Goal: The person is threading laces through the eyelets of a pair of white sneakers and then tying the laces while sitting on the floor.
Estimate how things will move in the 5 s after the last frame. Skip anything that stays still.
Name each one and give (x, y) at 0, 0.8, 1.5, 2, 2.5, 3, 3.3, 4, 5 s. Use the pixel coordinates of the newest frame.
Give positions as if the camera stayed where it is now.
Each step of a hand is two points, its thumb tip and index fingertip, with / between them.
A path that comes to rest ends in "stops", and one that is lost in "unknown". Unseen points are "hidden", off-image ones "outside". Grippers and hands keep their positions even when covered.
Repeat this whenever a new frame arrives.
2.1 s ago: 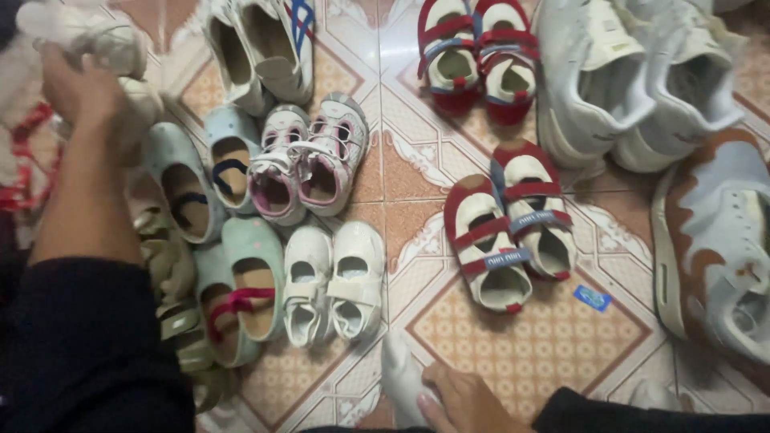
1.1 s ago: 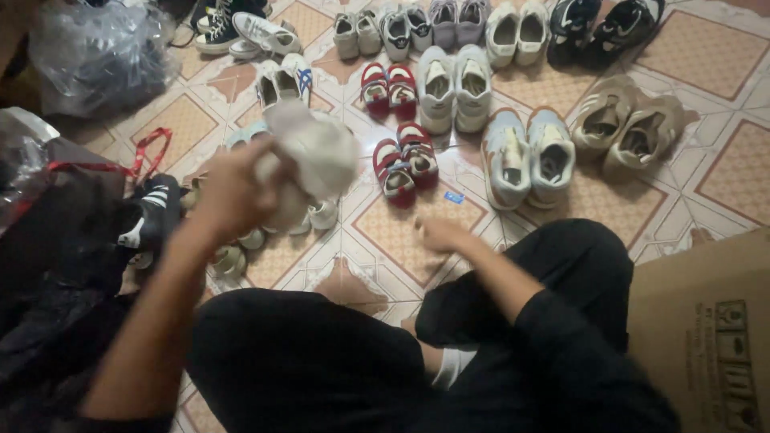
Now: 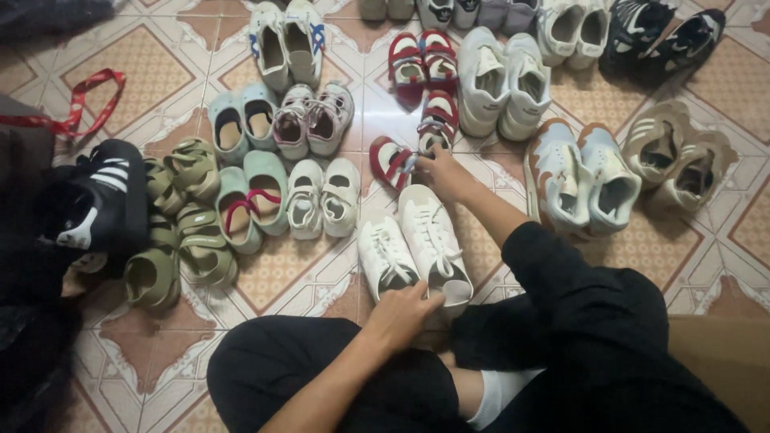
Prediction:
white sneaker with beige toe (left foot): (386, 255) (399, 260) (415, 257) (404, 247) (390, 216) (387, 221) (380, 220) (366, 228) (366, 228)
white sneaker with beige toe (right foot): (434, 247) (446, 258) (460, 256) (447, 240) (438, 224) (439, 225) (434, 226) (426, 240) (435, 238)
red and white child's shoe (left foot): (392, 164) (367, 134) (372, 131) (379, 120) (408, 148) stops
red and white child's shoe (right foot): (438, 124) (423, 102) (421, 106) (425, 107) (449, 152) stops
white shoelace: (436, 244) (436, 244) (436, 244) (436, 244) (436, 244) (436, 244) (436, 244) (447, 243) (461, 241)
left hand: (426, 302)/(440, 298) (445, 315)/(453, 304) (455, 319)/(469, 300) (446, 290)/(453, 287) (430, 267)/(441, 263) (427, 286)/(431, 271) (428, 261)/(424, 252) (425, 227)/(410, 221) (347, 200)/(341, 188)
right hand: (423, 179)/(417, 165) (382, 134)/(389, 130) (382, 160)/(397, 150) (387, 148)/(405, 137) (418, 196)/(424, 178) (450, 272)/(453, 258) (449, 293)/(453, 285) (450, 268)/(454, 262) (541, 237)/(545, 239)

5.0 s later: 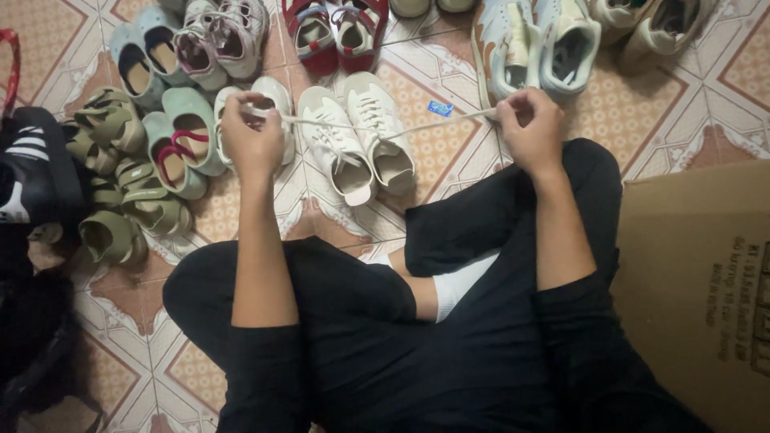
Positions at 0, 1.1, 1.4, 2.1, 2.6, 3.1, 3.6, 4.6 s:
white sneaker with beige toe (right foot): (379, 132) (375, 119) (376, 122) (372, 117) (378, 118) (380, 125) (384, 124) (384, 134)
white shoelace: (383, 130) (371, 111) (373, 113) (370, 106) (383, 114) (397, 101) (417, 103) (389, 126)
left hand: (273, 109)/(262, 96) (372, 153)/(372, 134) (369, 153)/(375, 135) (367, 150)/(374, 140) (374, 150)/(376, 144) (386, 164)/(380, 156) (396, 156)/(386, 130) (410, 227)/(390, 234)
right hand: (497, 108)/(503, 108) (400, 148)/(388, 133) (407, 145)/(393, 132) (394, 164)/(388, 149) (410, 164)/(417, 157) (458, 79)/(456, 101) (516, 35)/(504, 53) (406, 126)/(404, 127)

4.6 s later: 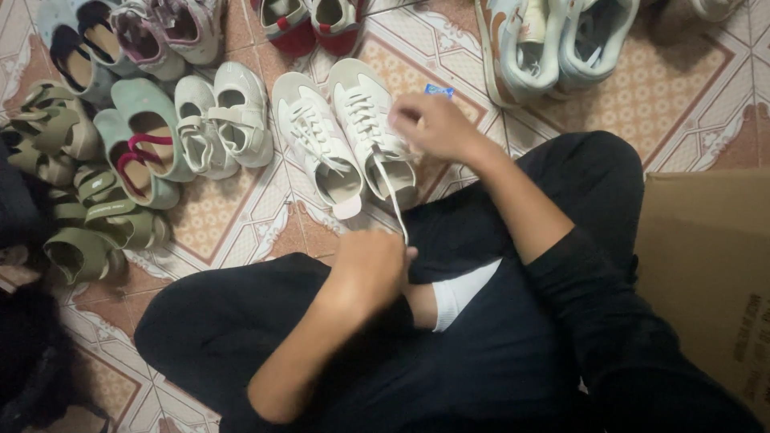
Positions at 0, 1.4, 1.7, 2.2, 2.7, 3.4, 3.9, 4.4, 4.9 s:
white sneaker with beige toe (right foot): (372, 130) (364, 124) (364, 127) (362, 124) (366, 124) (387, 132) stops
white shoelace: (380, 162) (375, 138) (376, 144) (373, 139) (375, 138) (399, 138) (384, 149) (383, 149) (381, 141)
left hand: (411, 250)/(388, 257) (371, 173)/(375, 168) (368, 176)/(375, 174) (367, 178)/(377, 174) (364, 178)/(371, 175) (362, 175)/(364, 177) (368, 173)/(364, 165) stops
right hand: (399, 119)/(396, 118) (393, 125)/(380, 109) (403, 104)/(402, 94) (382, 134)/(384, 133) (384, 110)/(389, 111) outside (388, 163)/(388, 149) (388, 155)/(390, 150) (386, 145)/(396, 145)

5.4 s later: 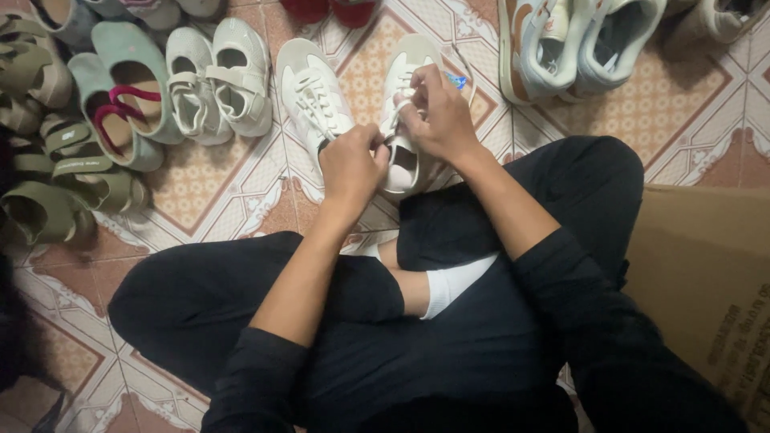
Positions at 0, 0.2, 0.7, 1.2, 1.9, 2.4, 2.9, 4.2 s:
white sneaker with beige toe (right foot): (408, 108) (407, 111) (407, 108) (410, 110) (410, 110) (419, 101) (407, 108) (414, 134)
white shoelace: (396, 113) (403, 106) (405, 101) (408, 98) (400, 80) (422, 106) (418, 121) (417, 167)
left hand: (379, 149)/(375, 149) (379, 147)/(377, 145) (383, 151)/(379, 153) (384, 154)/(379, 153) (386, 150)/(389, 140) (390, 144)/(390, 124) (408, 155)/(401, 114) (434, 283)/(422, 273)
right hand: (406, 99)/(415, 85) (425, 82)/(423, 71) (428, 71)/(430, 61) (427, 85)/(437, 64) (411, 55)/(434, 86) (371, 183)/(366, 176) (409, 232)/(369, 217) (423, 148)/(420, 130)

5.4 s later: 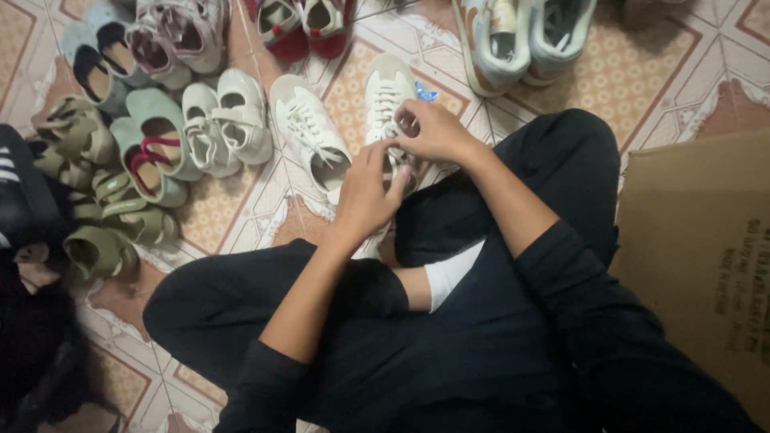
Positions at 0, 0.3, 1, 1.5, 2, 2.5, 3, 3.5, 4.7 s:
left hand: (408, 172)/(395, 141) (399, 166)/(389, 142) (410, 181)/(391, 177) (404, 183)/(395, 185) (400, 185)/(397, 184) (406, 183)/(395, 187) (403, 168)/(389, 171) (399, 164)/(386, 133) (398, 170)/(385, 143)
right hand: (396, 145)/(402, 124) (395, 142)/(400, 124) (391, 133)/(395, 128) (391, 133)/(391, 132) (391, 134)/(394, 137) (395, 125)/(394, 125) (399, 119)/(396, 112) (399, 114)/(385, 103) (402, 137)/(396, 108)

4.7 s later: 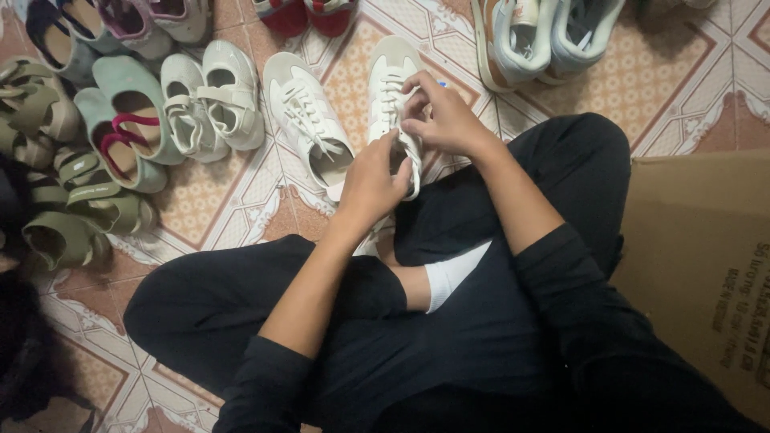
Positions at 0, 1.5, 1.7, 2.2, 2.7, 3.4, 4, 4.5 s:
white shoelace: (401, 108) (411, 105) (412, 100) (420, 93) (412, 97) (395, 107) (392, 107) (389, 110)
left hand: (406, 164)/(393, 134) (405, 165)/(393, 136) (405, 166)/(392, 136) (405, 166)/(393, 136) (402, 167)/(394, 136) (385, 146)/(372, 122) (375, 146)/(371, 131) (374, 145)/(376, 144)
right hand: (411, 128)/(406, 96) (408, 123)/(416, 90) (412, 119)/(419, 93) (450, 60)/(469, 57) (416, 110)/(433, 90) (404, 112)/(405, 94) (394, 123)/(392, 119) (397, 127)/(399, 122)

